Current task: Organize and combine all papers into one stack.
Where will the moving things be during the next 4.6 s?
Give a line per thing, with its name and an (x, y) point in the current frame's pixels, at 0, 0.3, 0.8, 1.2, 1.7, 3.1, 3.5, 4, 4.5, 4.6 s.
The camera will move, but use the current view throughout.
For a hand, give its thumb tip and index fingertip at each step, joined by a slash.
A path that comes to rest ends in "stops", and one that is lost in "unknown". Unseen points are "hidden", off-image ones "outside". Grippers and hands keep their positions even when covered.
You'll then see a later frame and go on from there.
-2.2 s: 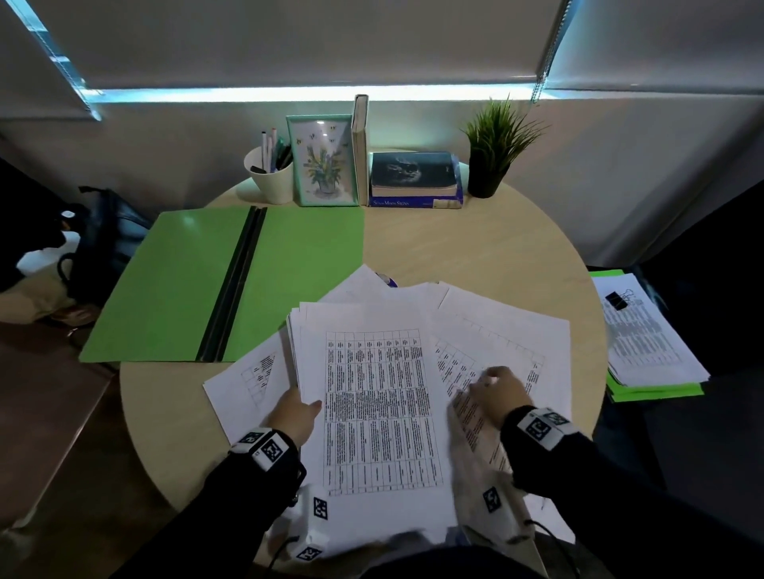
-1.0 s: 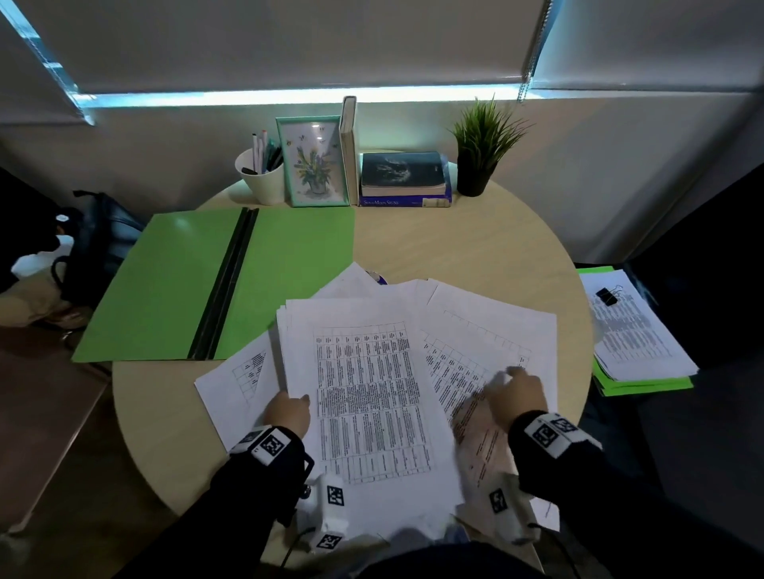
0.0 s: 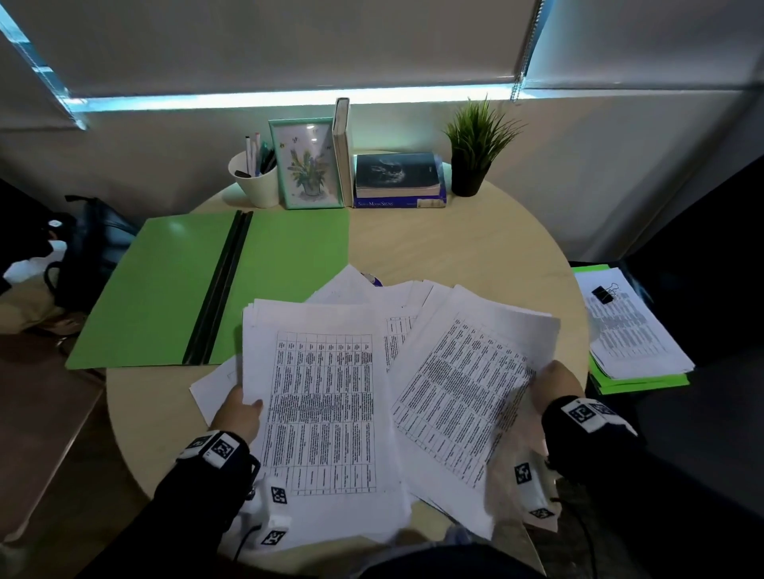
thick stack of printed papers: (320, 409) (321, 409) (322, 410) (321, 412) (328, 411) (374, 412) (384, 401) (473, 387) stops
bunch of printed table sheets: (463, 394) (465, 390) (465, 386) (500, 380) (509, 282) hidden hidden hidden hidden hidden
bunch of printed table sheets: (400, 332) (400, 332) (400, 332) (400, 332) (400, 332) (400, 332) (400, 332) (400, 332) (367, 383) (368, 382)
left hand: (257, 399)/(247, 390) (257, 399)/(248, 391) (258, 399)/(251, 391) (257, 402)/(249, 396) (263, 401)/(253, 394) (325, 403)/(318, 385) (330, 389)/(324, 369) (316, 401)/(289, 389) (341, 405)/(316, 362) (341, 412)/(328, 367)
right hand: (540, 381)/(542, 386) (515, 373)/(547, 384) (508, 377)/(531, 390) (553, 372)/(573, 374) (562, 257)/(567, 249) (415, 376)/(435, 372) (434, 390)/(438, 384) (522, 384)/(526, 369) (523, 389)/(533, 382) (524, 391)/(533, 383)

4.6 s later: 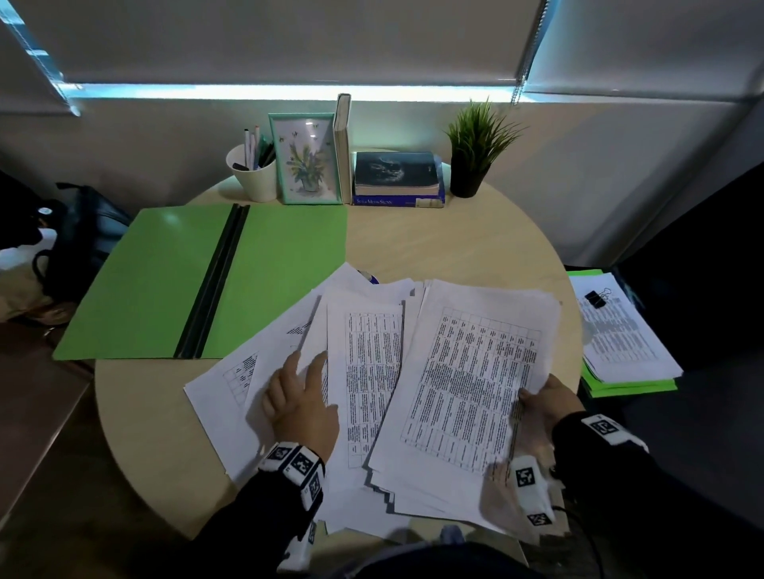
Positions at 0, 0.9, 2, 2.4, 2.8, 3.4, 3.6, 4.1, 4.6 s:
thick stack of printed papers: (466, 388) (471, 394) (469, 393) (469, 394) (466, 394) (466, 395) (466, 395) (464, 395) (488, 399)
bunch of printed table sheets: (368, 378) (349, 381) (298, 387) (316, 386) (307, 371) (300, 369) (309, 372) (287, 354) (412, 301)
left hand: (334, 410)/(323, 364) (301, 391)/(284, 387) (235, 388)/(236, 410) (274, 406)/(245, 395) (247, 370)/(244, 376) (236, 352)/(242, 318) (256, 357)/(256, 343) (218, 340)/(215, 336) (312, 283)/(322, 277)
right hand: (517, 392)/(526, 384) (521, 396)/(522, 381) (521, 395)/(526, 384) (517, 394)/(527, 384) (520, 393)/(528, 385) (518, 392)/(528, 382) (518, 393)/(529, 383) (518, 394)/(526, 381) (511, 382)/(517, 367)

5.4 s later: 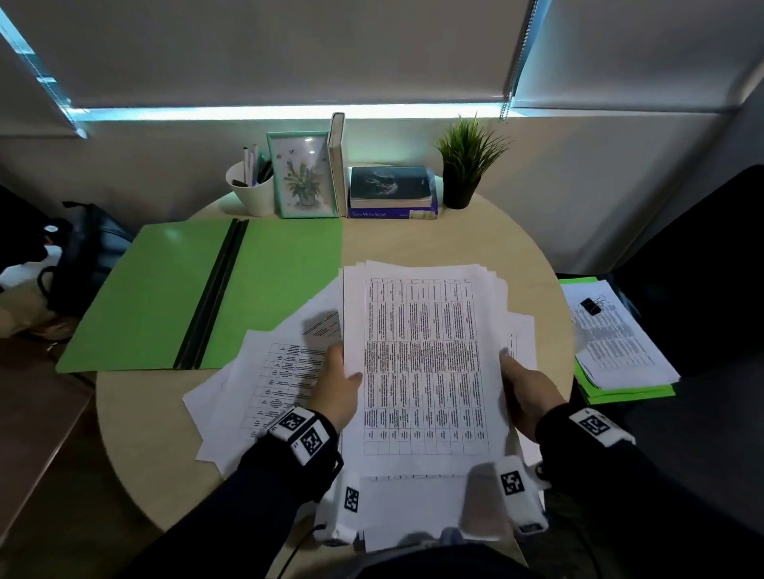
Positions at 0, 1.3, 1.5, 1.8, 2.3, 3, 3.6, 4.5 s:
thick stack of printed papers: (424, 382) (476, 399) (475, 399) stops
bunch of printed table sheets: (286, 388) (317, 410) (304, 418) (314, 412) (305, 427) (304, 400) (303, 391) (305, 394)
left hand: (355, 370)/(349, 346) (222, 423)/(208, 421) (213, 419)/(187, 392) (292, 382)/(281, 357) (294, 387)/(280, 376) (289, 368)/(273, 345) (286, 346)/(270, 338) (285, 345)/(270, 336)
right hand: (491, 350)/(478, 361) (529, 400)/(531, 391) (527, 400)/(538, 389) (521, 401)/(518, 392) stops

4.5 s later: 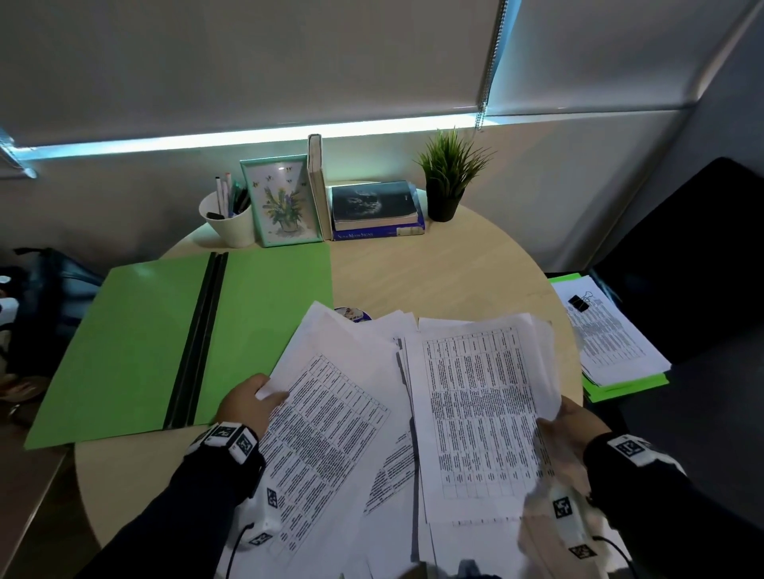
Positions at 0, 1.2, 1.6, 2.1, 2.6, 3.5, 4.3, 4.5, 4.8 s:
thick stack of printed papers: (483, 424) (482, 440) (434, 405) (433, 418) (470, 416) (486, 403) stops
bunch of printed table sheets: (316, 444) (428, 372) hidden hidden hidden hidden hidden hidden hidden
bunch of printed table sheets: (392, 478) (392, 478) (392, 478) (392, 478) (346, 457) (340, 451) (375, 432) (382, 421) (367, 427)
left hand: (287, 389)/(268, 380) (353, 334)/(338, 300) (361, 363)/(332, 358) (370, 397)/(340, 382) (312, 425)/(309, 409) (298, 407)/(283, 401) (348, 425)/(333, 425) (357, 424)/(348, 426) (333, 445)/(308, 445)
right hand: (538, 422)/(535, 407) (540, 403)/(530, 387) (506, 405)/(496, 383) (500, 365)/(489, 377) (527, 408)/(524, 393) (540, 397)/(536, 387) (542, 397)/(538, 388) stops

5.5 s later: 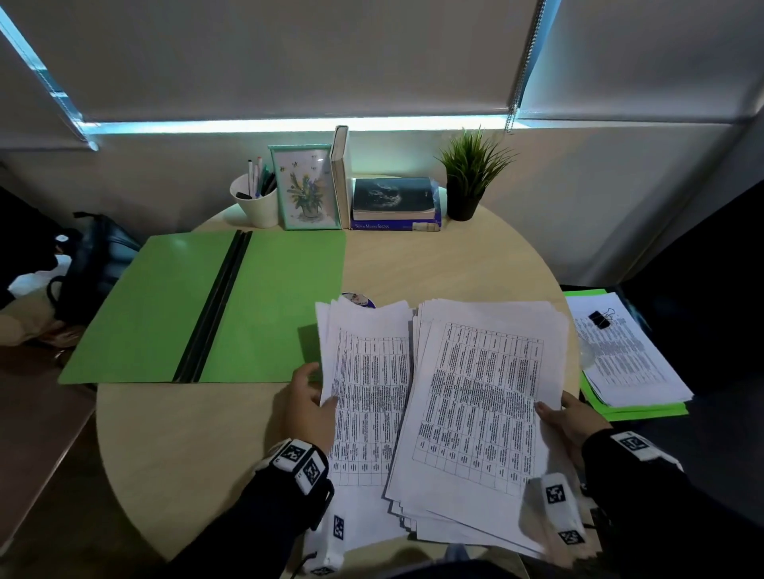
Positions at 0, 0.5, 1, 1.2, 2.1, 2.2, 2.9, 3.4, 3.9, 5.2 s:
thick stack of printed papers: (477, 404) (477, 404) (474, 396) (471, 392) (315, 376) (308, 376) (305, 322) (295, 328) (284, 330) (307, 325)
bunch of printed table sheets: (368, 404) (368, 403) (301, 343) (273, 310) hidden hidden hidden hidden hidden hidden
left hand: (332, 396)/(319, 368) (330, 393)/(328, 392) (241, 328)/(244, 318) (217, 290)/(225, 277) (260, 355)/(261, 345) (258, 351)/(255, 344) (227, 305)/(240, 302) (252, 331)/(238, 320) (252, 341)/(238, 328) (247, 344)/(249, 341)
right hand: (534, 406)/(535, 397) (532, 406)/(533, 398) (531, 401)/(531, 390) (525, 395)/(527, 385) (388, 385)/(375, 365) (388, 352)/(380, 365) (348, 339)/(376, 307) (344, 317)/(388, 282) (358, 287)/(374, 248) (337, 365)/(353, 341)

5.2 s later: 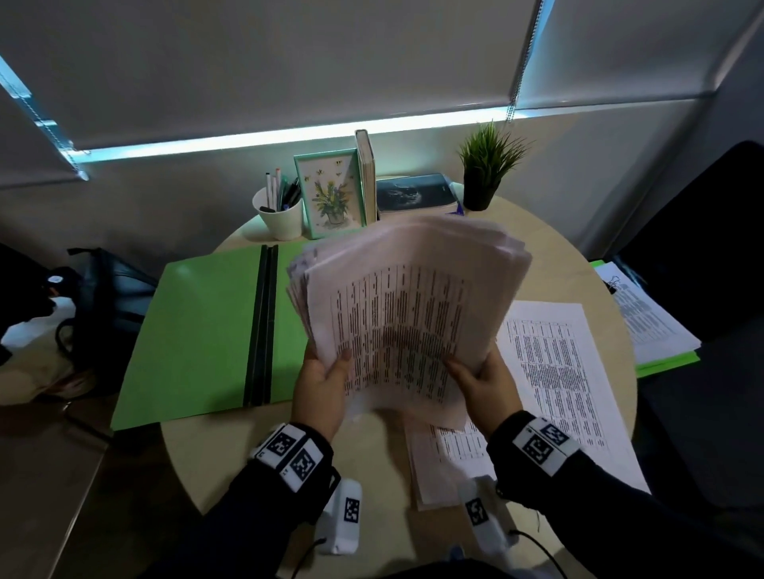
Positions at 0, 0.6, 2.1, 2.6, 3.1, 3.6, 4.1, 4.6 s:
thick stack of printed papers: (403, 322) (349, 411) (367, 422) (368, 426) (393, 424) (398, 420) (439, 313) (439, 316)
bunch of printed table sheets: (549, 376) (500, 382) (518, 398) (523, 352) (424, 417) hidden hidden hidden
left hand: (347, 350)/(343, 348) (302, 405)/(291, 393) (321, 419)/(305, 414) (314, 420)/(297, 406) (341, 410)/(333, 413) (347, 422)/(337, 411) (355, 339)/(349, 325) (382, 320)/(355, 296)
right hand: (443, 356)/(455, 330) (511, 381)/(537, 376) (545, 417)/(593, 423) (584, 359)/(589, 364) (481, 410)/(483, 409) (457, 419)/(474, 389) (487, 338)/(492, 313) (514, 294)/(564, 248)

